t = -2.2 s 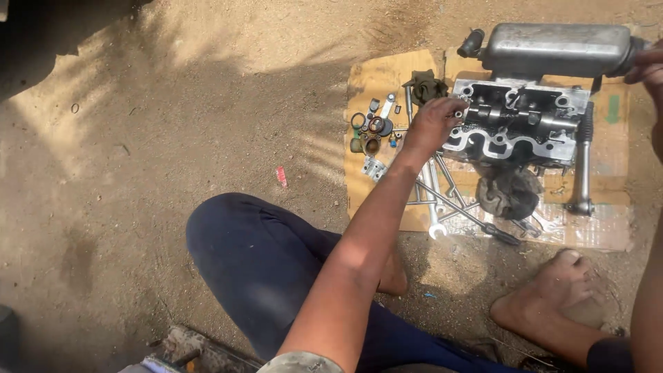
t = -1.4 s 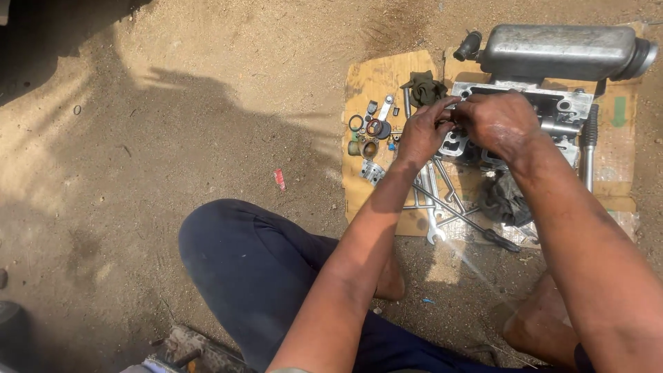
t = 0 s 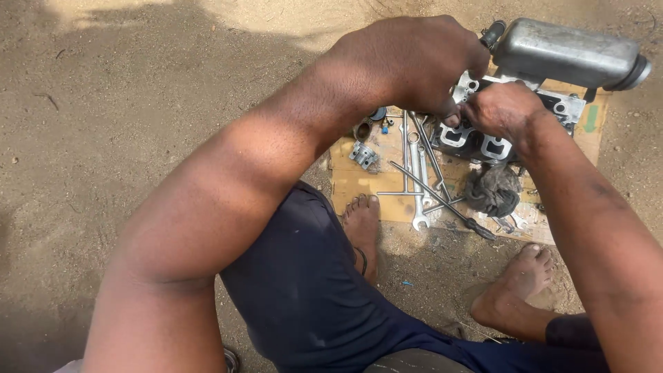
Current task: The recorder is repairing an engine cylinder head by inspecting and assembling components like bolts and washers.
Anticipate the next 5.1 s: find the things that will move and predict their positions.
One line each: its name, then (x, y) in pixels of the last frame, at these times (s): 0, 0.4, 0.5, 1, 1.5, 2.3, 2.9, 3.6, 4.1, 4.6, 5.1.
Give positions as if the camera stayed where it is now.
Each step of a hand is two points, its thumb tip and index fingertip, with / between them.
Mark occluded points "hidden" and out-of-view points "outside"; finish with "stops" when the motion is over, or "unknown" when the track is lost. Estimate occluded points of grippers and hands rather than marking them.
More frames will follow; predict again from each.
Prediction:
steel bolt: hidden hidden hidden hidden hidden hidden hidden hidden hidden (414, 81) (434, 80)
left hand: (451, 121)/(474, 71) (451, 115)/(474, 60) (463, 119)/(479, 64) (452, 121)/(467, 66) (444, 116)/(463, 64) (436, 118)/(444, 76) (353, 129)/(354, 118) (396, 103)/(394, 99) (380, 109)/(383, 100) (416, 81)/(417, 73) (418, 64)/(421, 52)
right hand: (465, 110)/(474, 118) (470, 116)/(488, 123) (469, 123)/(481, 123) (467, 120)/(488, 122) (461, 110)/(489, 119) (465, 110)/(476, 109) (593, 307)/(567, 274) unknown

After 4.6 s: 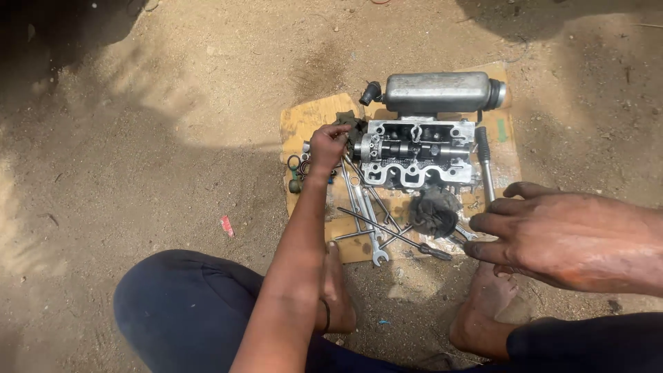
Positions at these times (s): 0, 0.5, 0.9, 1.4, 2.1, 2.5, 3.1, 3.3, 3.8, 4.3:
steel bolt: (343, 133) (357, 129) (371, 126) (388, 121) (373, 124) (379, 121) (381, 122) hidden hidden hidden
left hand: (344, 132)/(343, 125) (339, 119)/(339, 109) (334, 117)/(329, 112) (388, 122)/(387, 115) (375, 127)/(373, 109) (380, 121)/(378, 112) (382, 124)/(377, 118) (379, 124)/(378, 119) (374, 115)/(367, 111) (371, 115)/(371, 113)
right hand: (512, 266)/(475, 246) (472, 247)/(472, 226) (458, 251)/(448, 228) (527, 253)/(497, 229) (514, 248)/(491, 223) (515, 245)/(491, 225) (526, 253)/(504, 223) (526, 257)/(508, 224) (525, 243)/(509, 215) (518, 269)/(505, 254)

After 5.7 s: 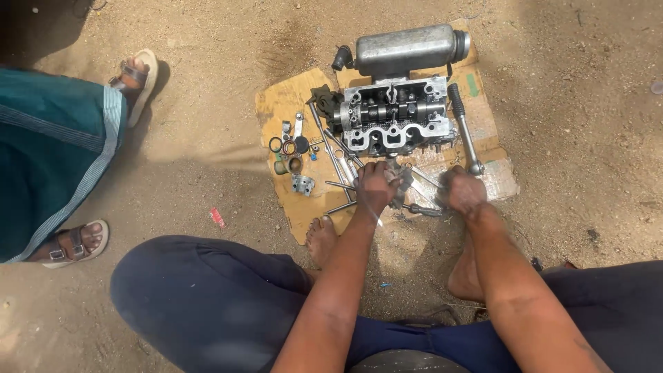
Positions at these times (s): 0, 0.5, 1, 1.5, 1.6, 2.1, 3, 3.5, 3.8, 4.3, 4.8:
silver camshaft bearing cap: (302, 184) (302, 184) (302, 184) (293, 189) (292, 191) (344, 189) (356, 186) (339, 180) (349, 179) (377, 169) (384, 163)
dirty grey rag: (395, 180) (384, 186) (384, 186) (384, 186) (384, 186) (381, 185) (375, 191) (386, 189) (386, 192) (390, 203) (390, 203)
small combination wrench: (427, 178) (434, 170) (424, 166) (415, 170) (412, 171) (416, 192) stops
left hand: (399, 179)/(386, 167) (352, 117)/(343, 112) (301, 187)/(287, 187) (293, 188)/(285, 188) (292, 187)/(284, 186) (342, 177)/(338, 170) (355, 168)/(364, 160) (333, 163)/(340, 154) (348, 161)/(362, 155) (371, 151)/(381, 158) (382, 162)/(387, 152)
right hand: (461, 192)/(448, 187) (449, 177)/(452, 175) (439, 173)/(439, 170) (434, 170)/(435, 170) (423, 170)/(424, 168) (397, 190)/(394, 171) (367, 195)/(358, 178) (395, 190)/(385, 178) (374, 188)/(366, 160) (398, 158)/(396, 140) (405, 154)/(401, 138)

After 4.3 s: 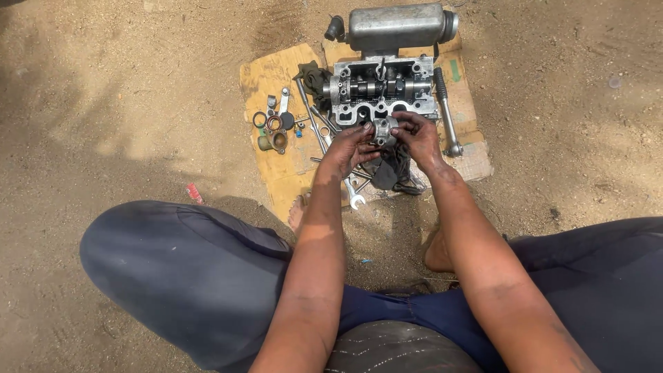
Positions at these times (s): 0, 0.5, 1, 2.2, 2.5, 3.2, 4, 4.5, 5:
silver camshaft bearing cap: (384, 132) (389, 128) (397, 129) (436, 104) (427, 99) (419, 99) stops
left hand: (366, 124)/(374, 132) (376, 136)/(381, 127) (383, 137)/(388, 127) (400, 136)/(404, 121) (403, 138)/(404, 122) (405, 139)/(401, 106) (405, 138)/(401, 106) (407, 138)/(406, 112) (405, 138)/(404, 113)
right hand: (392, 133)/(392, 115) (400, 129)/(397, 113) (390, 151)/(399, 111) (422, 128)/(440, 89) (418, 122)/(430, 81) (410, 122)/(417, 80) (414, 122)/(416, 81) stops

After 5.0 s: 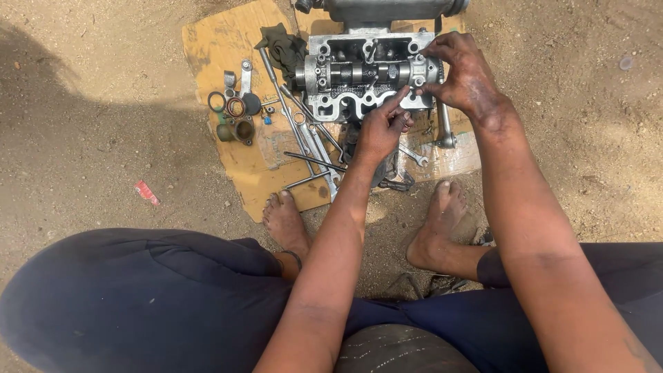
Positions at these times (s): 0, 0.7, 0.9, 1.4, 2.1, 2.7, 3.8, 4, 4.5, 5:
dirty grey rag: (381, 166) (381, 166) (381, 166) (381, 166) (381, 166) (381, 166) (395, 179) (383, 161) (377, 150) (373, 146)
left hand: (407, 114)/(407, 84) (402, 108)/(400, 95) (357, 87)/(352, 75) (344, 75)/(346, 72) (349, 74)/(350, 77) (370, 75)/(370, 56) (377, 161)/(385, 146) (334, 146)/(332, 139) (222, 112)/(212, 104) (248, 115)/(240, 104)
right hand: (420, 94)/(424, 52) (416, 98)/(422, 56) (415, 96)/(422, 56) (410, 97)/(417, 58) (412, 92)/(417, 54) (437, 82)/(448, 44) (392, 157)/(391, 150) (389, 158)/(394, 151) (394, 151)/(397, 137) (388, 149)/(392, 137)

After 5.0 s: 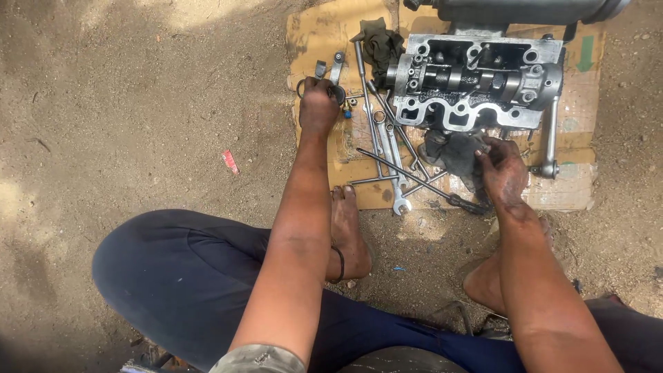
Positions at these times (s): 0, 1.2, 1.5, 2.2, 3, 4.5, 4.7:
dirty grey rag: (456, 153) (457, 153) (458, 152) (457, 151) (455, 152) (436, 149) (436, 149)
bunch of steel bolts: hidden hidden hidden (328, 86) (296, 85) (325, 89) (381, 116)
left hand: (335, 96)/(330, 85) (339, 86)/(345, 64) (342, 94)/(332, 92) (322, 93)/(325, 83) (301, 97)/(298, 93) (317, 76)/(319, 74) (372, 98)/(377, 97)
right hand: (477, 155)/(486, 143) (476, 154)/(482, 144) (476, 154)/(482, 144) (475, 153)/(481, 142) (472, 155)/(482, 143) (491, 128)/(490, 129) (439, 129)/(439, 125)

